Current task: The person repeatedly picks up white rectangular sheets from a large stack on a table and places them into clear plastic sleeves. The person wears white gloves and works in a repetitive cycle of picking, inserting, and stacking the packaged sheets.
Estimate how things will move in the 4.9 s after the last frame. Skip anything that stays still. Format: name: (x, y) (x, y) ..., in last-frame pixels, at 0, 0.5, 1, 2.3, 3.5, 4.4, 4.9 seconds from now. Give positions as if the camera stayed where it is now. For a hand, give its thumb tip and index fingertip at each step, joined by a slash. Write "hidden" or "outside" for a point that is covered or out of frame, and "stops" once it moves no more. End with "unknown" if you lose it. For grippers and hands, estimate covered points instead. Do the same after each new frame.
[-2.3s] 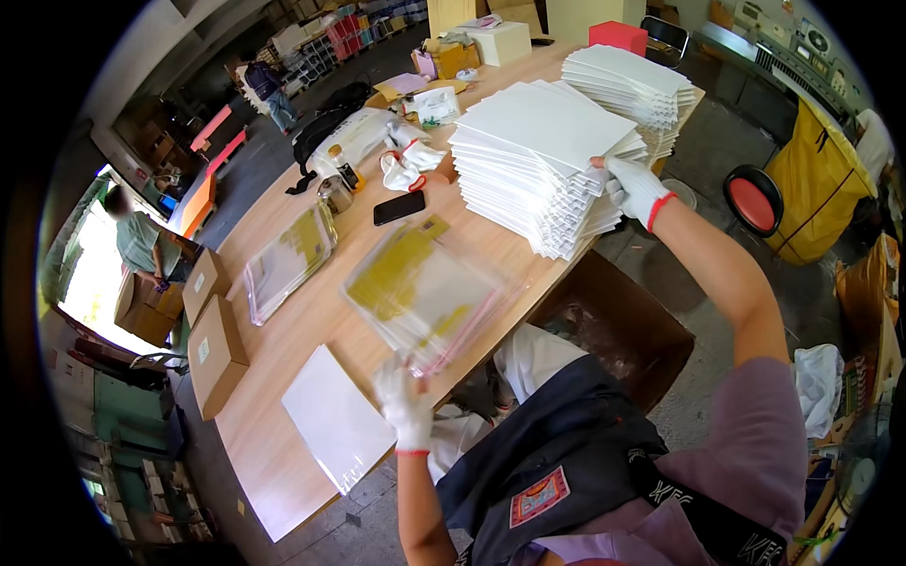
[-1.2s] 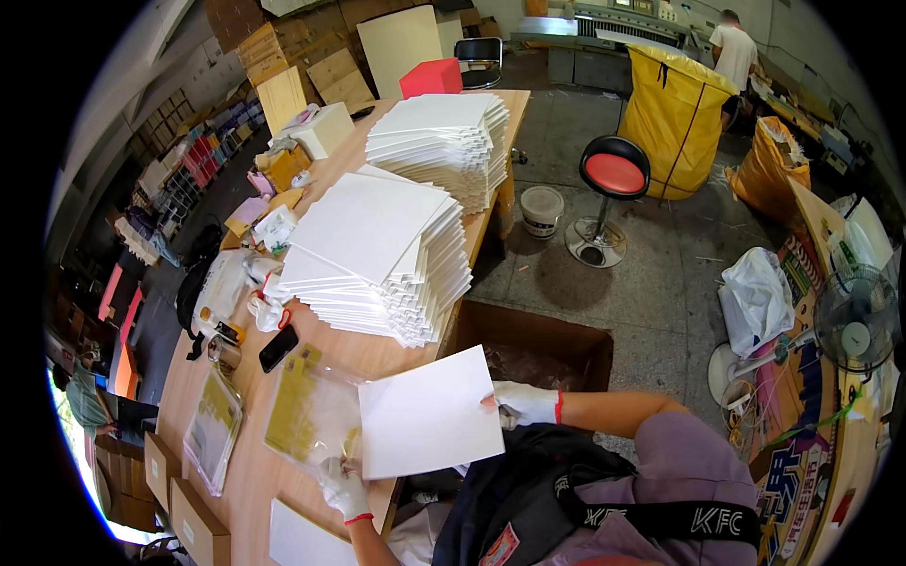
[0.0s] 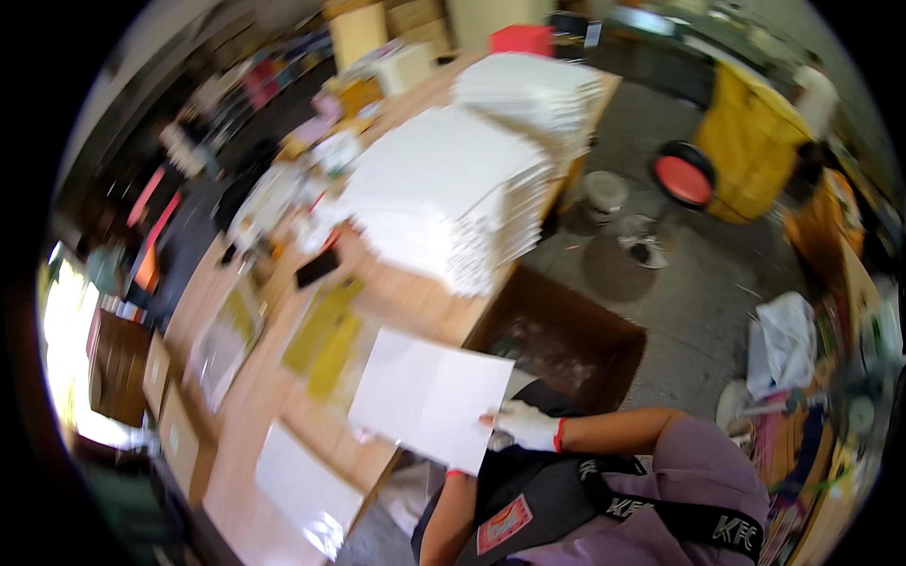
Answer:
white rectangular sheet: (432, 398) (359, 388) (360, 388) (364, 400) (320, 476) stops
clear plastic sleeve: (365, 371) (359, 376) (366, 382) (368, 398) (320, 476) stops
white rectangular sheet: hidden hidden hidden (457, 151) (457, 151) (461, 184) (464, 185)
left hand: (453, 413)/(454, 402) (437, 438)/(444, 432) (419, 450)/(425, 449) (402, 457)/(392, 450) (320, 524)/(291, 529) (382, 400)/(370, 377) (357, 402)/(360, 391)
right hand: (485, 418)/(477, 417) (447, 426)/(442, 421) (429, 452)/(427, 444) (475, 365)/(489, 376) (527, 200)/(525, 190) (543, 235)/(554, 234) (535, 196)/(528, 199)

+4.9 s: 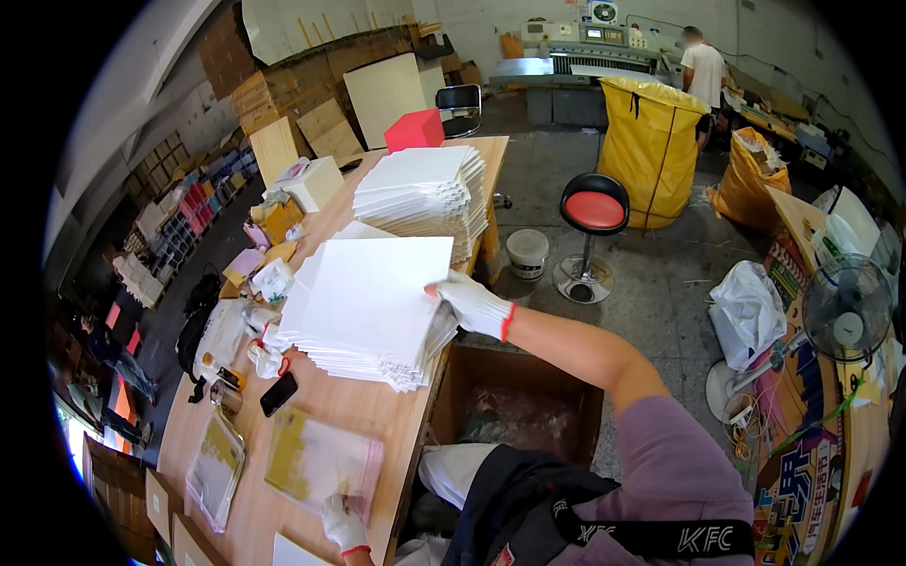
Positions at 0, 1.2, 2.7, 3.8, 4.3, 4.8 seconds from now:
white rectangular sheet: (378, 294) (414, 468) (362, 482) (357, 477) (355, 479) (365, 488)
clear plastic sleeve: (324, 463) (314, 462) (339, 475) (352, 480) (350, 482) (361, 490)
left hand: (346, 508)/(345, 498) (343, 519)/(335, 503) (426, 508)/(425, 496) (414, 539)/(422, 537) (420, 536)/(408, 527) (399, 546)/(391, 545)
right hand: (428, 292)/(425, 296) (461, 455)/(462, 457) (421, 485)/(417, 488) (444, 429)/(441, 432) (452, 454)/(424, 448) (425, 440)/(433, 443)

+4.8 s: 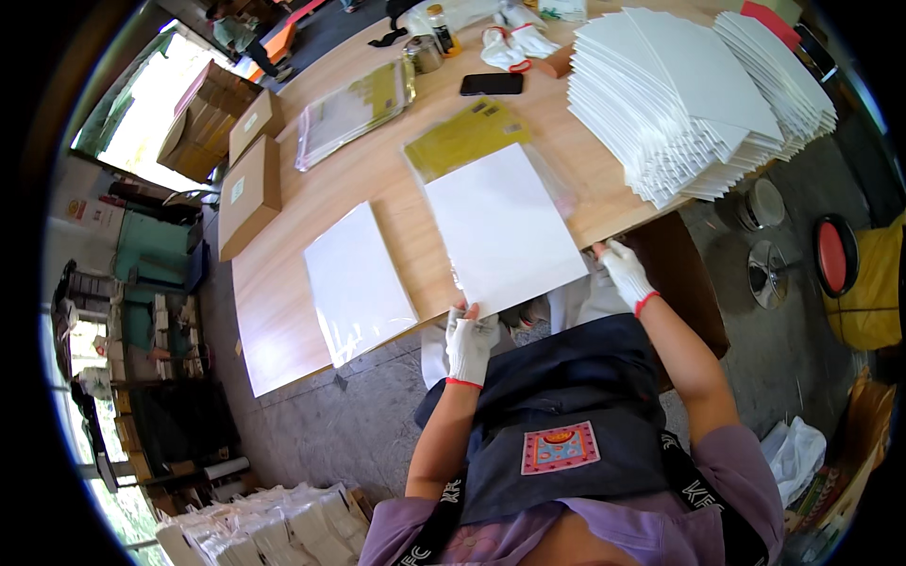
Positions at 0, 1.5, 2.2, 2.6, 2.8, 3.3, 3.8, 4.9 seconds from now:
white rectangular sheet: (504, 228) (358, 279) stops
clear plastic sleeve: (504, 228) (358, 279) stops
white rectangular sheet: (694, 71) (700, 70) (651, 204) (580, 273) (582, 253) (580, 260) (570, 273) (489, 216)
clear plastic sleeve: hidden (486, 182) (476, 170) (485, 170) (481, 166) (476, 164) (477, 190) (488, 216)
left hand: (476, 305)/(468, 297) (382, 309)/(367, 287) (494, 231)/(488, 222) (465, 231)/(471, 222) (465, 228)/(474, 220) (467, 246)/(478, 228) (531, 266)/(536, 253) (489, 314)/(494, 318)
right hand: (597, 244)/(598, 252) (772, 130)/(761, 135) (750, 227)/(735, 209) (653, 284)/(645, 285) (654, 280)/(647, 283) (649, 285)/(640, 283) (650, 300)/(638, 297) (504, 318)/(502, 309)

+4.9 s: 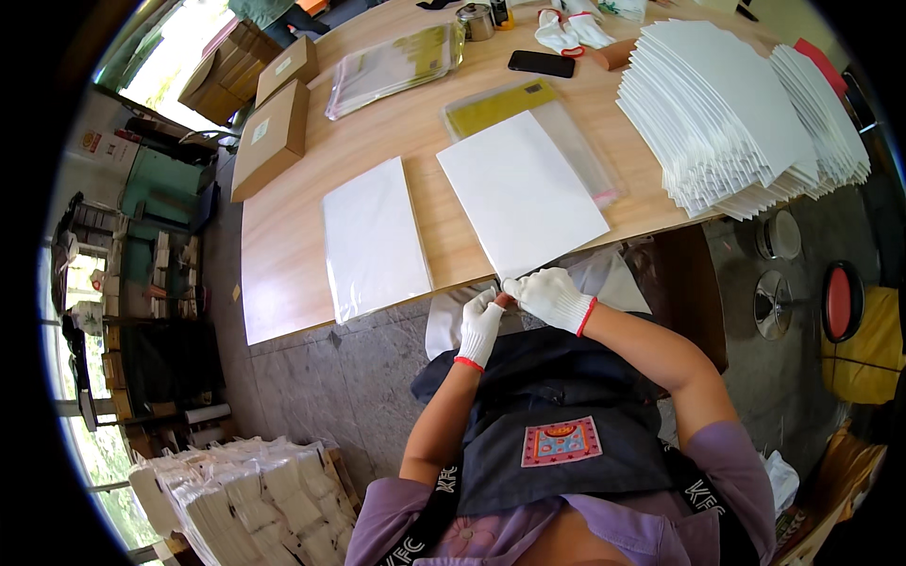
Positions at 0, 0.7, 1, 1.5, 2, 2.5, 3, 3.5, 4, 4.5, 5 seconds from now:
white rectangular sheet: (521, 194) (526, 200) (524, 209) (496, 197) (371, 241) stops
clear plastic sleeve: (521, 194) (526, 200) (524, 209) (496, 197) (371, 241) stops
white rectangular sheet: hidden hidden hidden hidden hidden (757, 90) (756, 98) (728, 166) (629, 262) (631, 235) (605, 257)
left hand: (504, 293)/(508, 298) (505, 303)/(508, 293) (490, 291)/(485, 283) (466, 274)/(456, 255) (347, 309)/(343, 300) (348, 315)/(341, 300) (443, 245)/(435, 219) (546, 214)/(537, 194) (522, 197)/(524, 190) (525, 203)/(538, 192) (575, 251)/(573, 238)
right hand: (520, 300)/(519, 290) (633, 278)/(640, 265) (598, 253)/(604, 251) (587, 247)/(584, 249) (423, 283)/(436, 257) (610, 222)/(605, 207) (782, 167)/(784, 179) (792, 249)/(783, 222) (692, 298)/(678, 274) (672, 296)/(664, 283) (650, 315)/(639, 309)

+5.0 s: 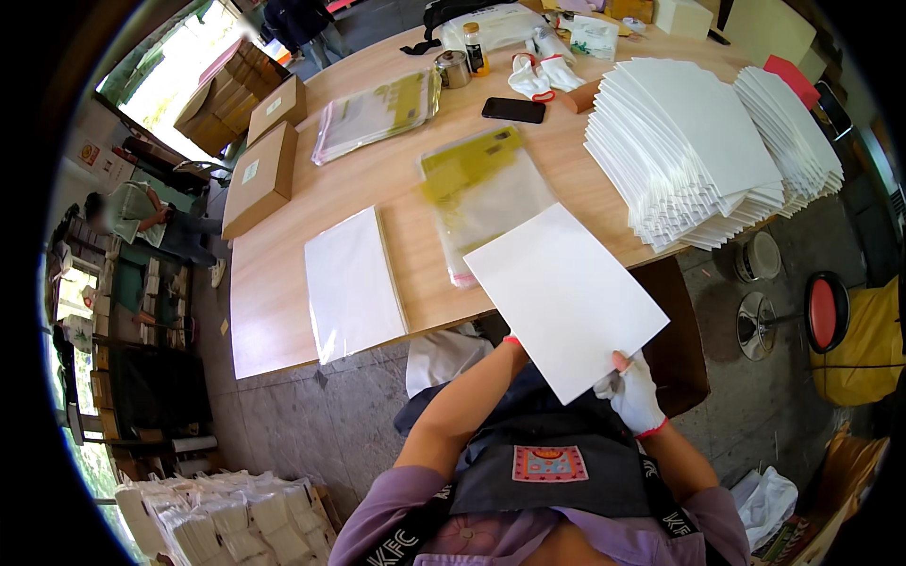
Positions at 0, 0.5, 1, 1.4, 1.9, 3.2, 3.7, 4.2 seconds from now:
white rectangular sheet: (566, 297) (497, 236) (499, 238) (500, 244) (495, 251) (354, 284) stops
clear plastic sleeve: (495, 212) (495, 229) (501, 238) (501, 243) (495, 251) (354, 284) stops
white rectangular sheet: hidden hidden hidden hidden hidden (697, 118) (718, 129) (734, 164)
left hand: (546, 292)/(545, 278) (524, 328)/(530, 324) (485, 329)/(489, 334) (472, 339)/(474, 338) (469, 327)/(465, 323) (325, 355)/(310, 342) (392, 300)/(382, 281) (501, 272)/(503, 255)
right hand: (616, 350)/(606, 344) (547, 312)/(532, 307) (497, 336)/(500, 330) (676, 331)/(684, 332) (571, 298)/(580, 293) (529, 280)/(527, 280) (752, 190)/(740, 198) (771, 231)/(767, 230)

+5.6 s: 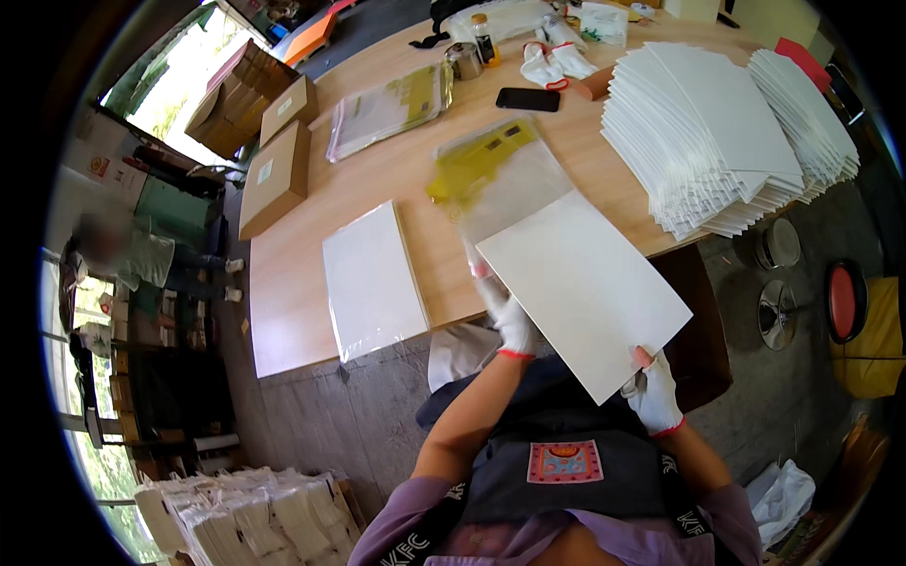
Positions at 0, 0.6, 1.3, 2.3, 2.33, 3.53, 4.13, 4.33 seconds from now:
white rectangular sheet: (583, 290) (521, 230) (516, 235) (516, 245) (516, 245) (375, 282) stops
clear plastic sleeve: (507, 191) (522, 229) (518, 234) (516, 246) (516, 246) (375, 282) stops
left hand: (526, 276)/(487, 258) (553, 314)/(558, 309) (499, 326)/(506, 332) (484, 316)/(477, 310) (485, 315)/(478, 309) (338, 352)/(314, 342) (516, 292)/(518, 270) (521, 278)/(519, 252)
right hand: (641, 345)/(634, 344) (573, 297)/(562, 293) (532, 331)/(535, 327) (605, 278)/(612, 285) (602, 281)/(608, 289) (738, 201)/(728, 196) (799, 164)/(802, 172) (809, 152)/(805, 148)

